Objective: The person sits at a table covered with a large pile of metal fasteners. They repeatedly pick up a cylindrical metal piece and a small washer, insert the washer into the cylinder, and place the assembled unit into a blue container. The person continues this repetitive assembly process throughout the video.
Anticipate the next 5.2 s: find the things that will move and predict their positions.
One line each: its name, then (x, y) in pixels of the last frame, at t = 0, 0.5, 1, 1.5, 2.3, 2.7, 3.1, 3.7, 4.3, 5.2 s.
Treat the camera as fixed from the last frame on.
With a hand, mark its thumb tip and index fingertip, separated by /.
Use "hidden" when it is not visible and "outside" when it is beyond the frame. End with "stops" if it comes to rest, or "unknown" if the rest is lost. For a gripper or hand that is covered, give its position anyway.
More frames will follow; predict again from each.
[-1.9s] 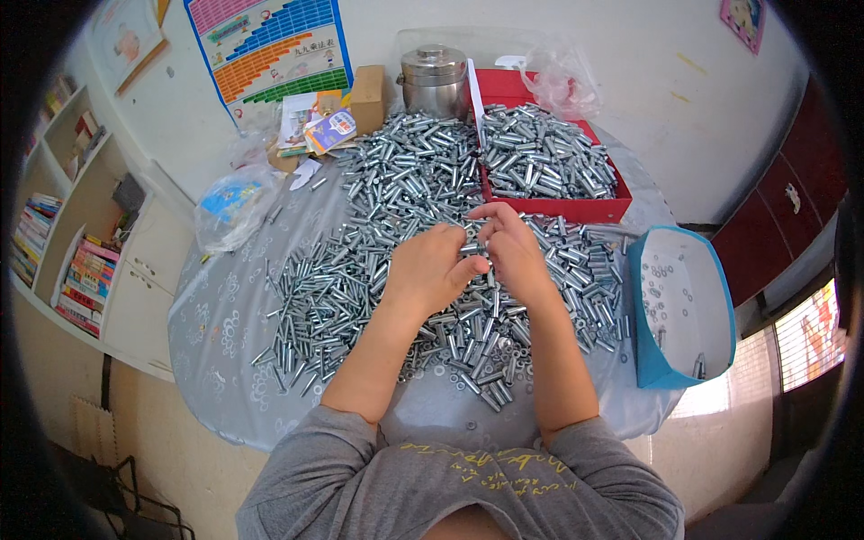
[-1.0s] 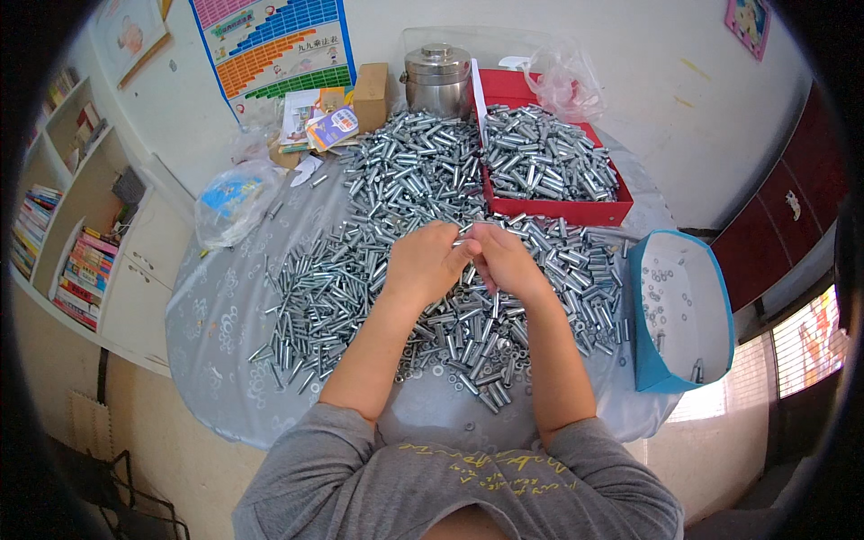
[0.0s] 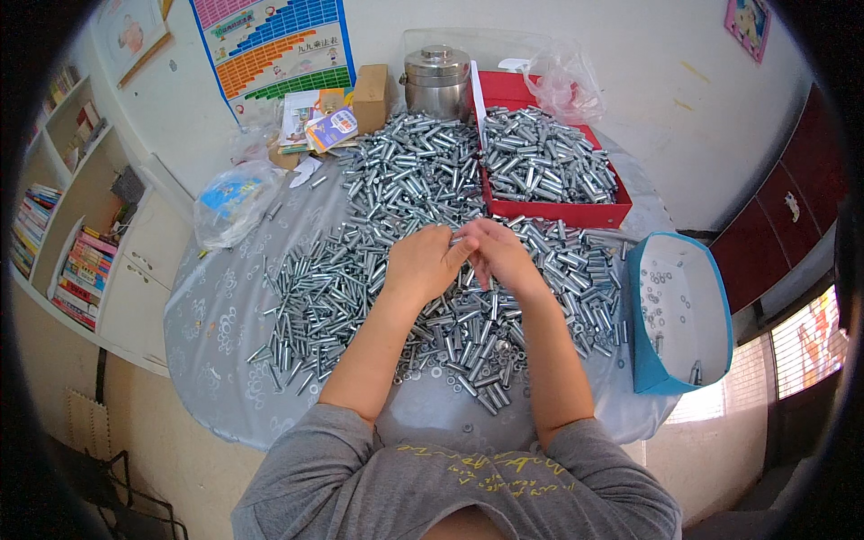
silver sleeve anchor bolt: (459, 239) (454, 238) (460, 233) (602, 238) hidden hidden hidden hidden hidden hidden
silver sleeve anchor bolt: hidden hidden hidden hidden (596, 221) (465, 234) (466, 239) (467, 244) (475, 257) (460, 230)
left hand: (473, 238)/(443, 248) (479, 239)/(443, 245) (472, 234)/(446, 226) (444, 223)/(409, 219) (477, 233)/(476, 218) (449, 215)/(445, 194) (466, 226)/(446, 199) (487, 252)/(448, 188) (502, 269)/(455, 187) (428, 210)/(441, 188)
right hand: (465, 241)/(459, 234) (463, 230)/(455, 231) (452, 252)/(447, 254) (612, 254)/(616, 239) (595, 234)/(590, 234) (443, 238)/(449, 229) (454, 229)/(458, 236) (471, 225)/(462, 203) (483, 216)/(481, 190) (466, 226)/(465, 220)

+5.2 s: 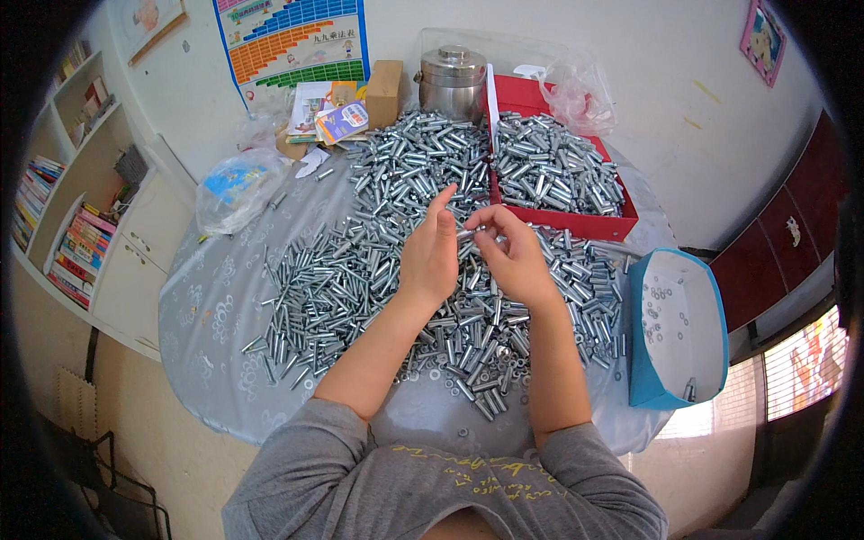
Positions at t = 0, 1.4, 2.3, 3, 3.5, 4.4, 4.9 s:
silver sleeve anchor bolt: (468, 234) (475, 227) (473, 231) (468, 215) (478, 214) (468, 239) (608, 252)
left hand: (439, 211)/(452, 189) (460, 215)/(461, 200) (456, 211)/(457, 200) (456, 212)/(453, 196) (460, 210)/(454, 198) (452, 207)/(436, 195) (440, 209)/(406, 196)
right hand: (475, 230)/(474, 224) (486, 231)/(486, 207) (482, 229)/(464, 223) (484, 226)/(476, 220) (495, 224)/(490, 222) (480, 243)/(479, 231) (609, 262)/(615, 250)

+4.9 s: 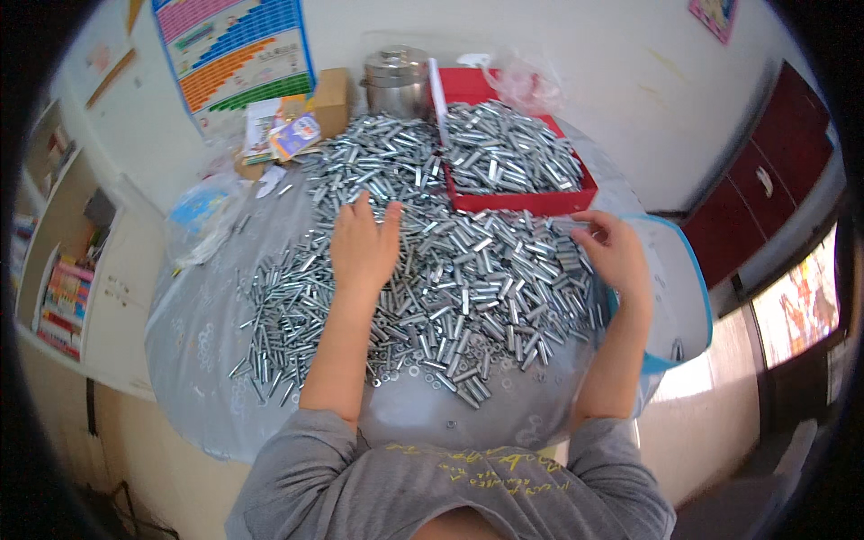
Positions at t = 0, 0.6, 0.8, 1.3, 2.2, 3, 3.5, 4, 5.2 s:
silver sleeve anchor bolt: hidden hidden hidden (643, 281) (430, 232) stops
left hand: (397, 207)/(364, 199) (423, 213)/(417, 214) (436, 215)/(429, 216) (435, 214)/(433, 216) (445, 243)/(415, 245) (447, 242)/(416, 246) (446, 237)/(422, 211) (426, 225)/(412, 197) (422, 217)/(411, 199)
right hand: (574, 237)/(579, 224) (625, 341)/(636, 343) (620, 336)/(630, 337) (650, 291)/(648, 285) (437, 228)/(434, 229) (441, 228)/(431, 227) (442, 226)/(439, 221) (431, 227)/(425, 211) (439, 232)/(446, 235)

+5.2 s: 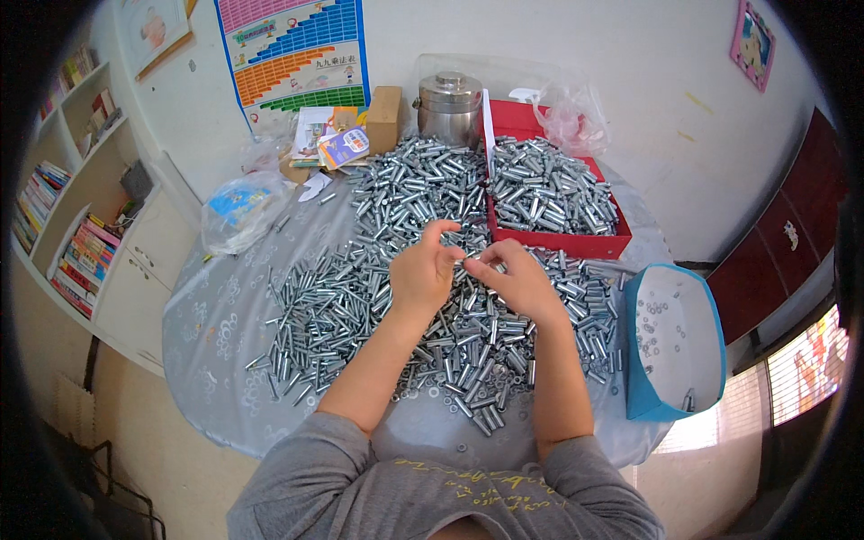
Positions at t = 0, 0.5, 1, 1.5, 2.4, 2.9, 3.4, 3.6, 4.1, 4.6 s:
silver sleeve anchor bolt: hidden hidden hidden hidden (564, 284) (473, 270) (475, 273) (473, 274) (474, 272) (476, 267)
left hand: (463, 246)/(453, 227) (462, 243)/(451, 228) (451, 236)/(440, 220) (442, 228)/(411, 223) (479, 254)/(475, 227) (492, 276)/(467, 222) (488, 294)/(464, 218) (483, 290)/(461, 217) unknown
right hand: (475, 262)/(481, 266) (492, 253)/(496, 261) (476, 264)/(475, 251) (655, 330)/(664, 319) (577, 284)/(567, 276) (487, 251)/(468, 256) (492, 266)/(472, 251) (493, 265)/(475, 240) (492, 270)/(471, 250) (498, 250)/(483, 252)

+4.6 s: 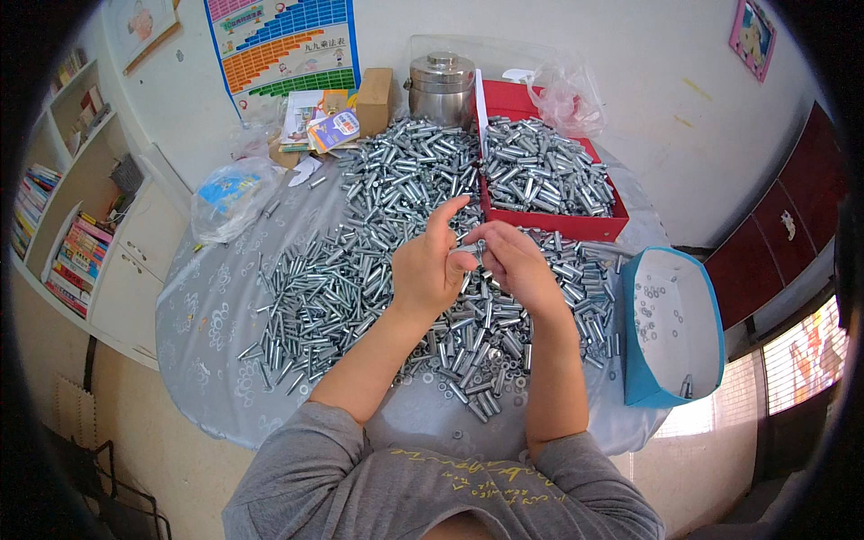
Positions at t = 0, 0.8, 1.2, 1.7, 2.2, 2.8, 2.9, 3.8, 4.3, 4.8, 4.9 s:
silver sleeve anchor bolt: (468, 248) (498, 230) (511, 239) hidden hidden hidden hidden hidden hidden hidden hidden
silver sleeve anchor bolt: hidden hidden hidden hidden hidden hidden hidden (460, 243) (470, 262) stops
left hand: (480, 258)/(459, 198) (478, 246)/(458, 200) (455, 218)/(425, 196) (453, 223)/(424, 218) (465, 232)/(445, 227) (469, 232)/(451, 228) (472, 232)/(454, 224) (445, 249)/(457, 249) (492, 302)/(467, 215) (482, 289)/(460, 202) (483, 289)/(462, 203)
right hand: (492, 230)/(476, 233) (503, 230)/(502, 225) (515, 251)/(519, 234) (647, 352)/(654, 350) (638, 352)/(642, 354) (653, 308)/(654, 305) (667, 287)/(661, 283) (485, 236)/(489, 230) (474, 248)/(475, 243) (477, 249)/(479, 217) (475, 252)/(475, 221)

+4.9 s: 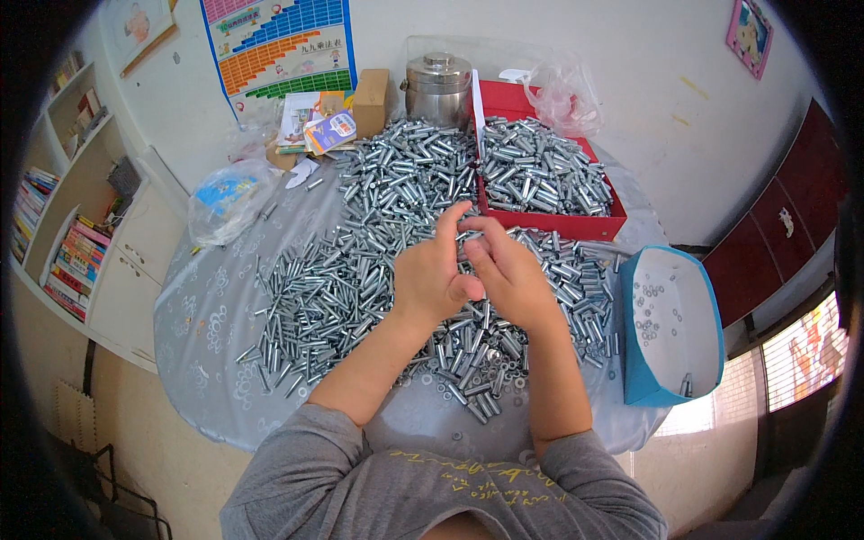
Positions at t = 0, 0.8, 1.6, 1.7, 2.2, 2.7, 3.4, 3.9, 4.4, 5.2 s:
silver sleeve anchor bolt: (464, 259) (474, 262) (471, 253) (470, 251) (468, 256) (471, 249) (468, 252) (473, 249) (466, 249) (473, 242)
left hand: (482, 290)/(460, 203) (490, 280)/(455, 198) (488, 272)/(458, 200) (485, 268)/(457, 201) (488, 270)/(467, 208) (483, 260)/(461, 207) (491, 264)/(465, 209) (489, 259)/(464, 211) (484, 254)/(462, 209) (485, 251)/(461, 211)
right hand: (473, 252)/(474, 221) (485, 247)/(481, 229) (483, 244)/(477, 243) (480, 246)/(477, 245) (474, 244)/(471, 245) (481, 240)/(475, 232) (477, 241)/(472, 243) (477, 242)/(474, 229) (479, 241)/(470, 242) (489, 235)/(482, 229)

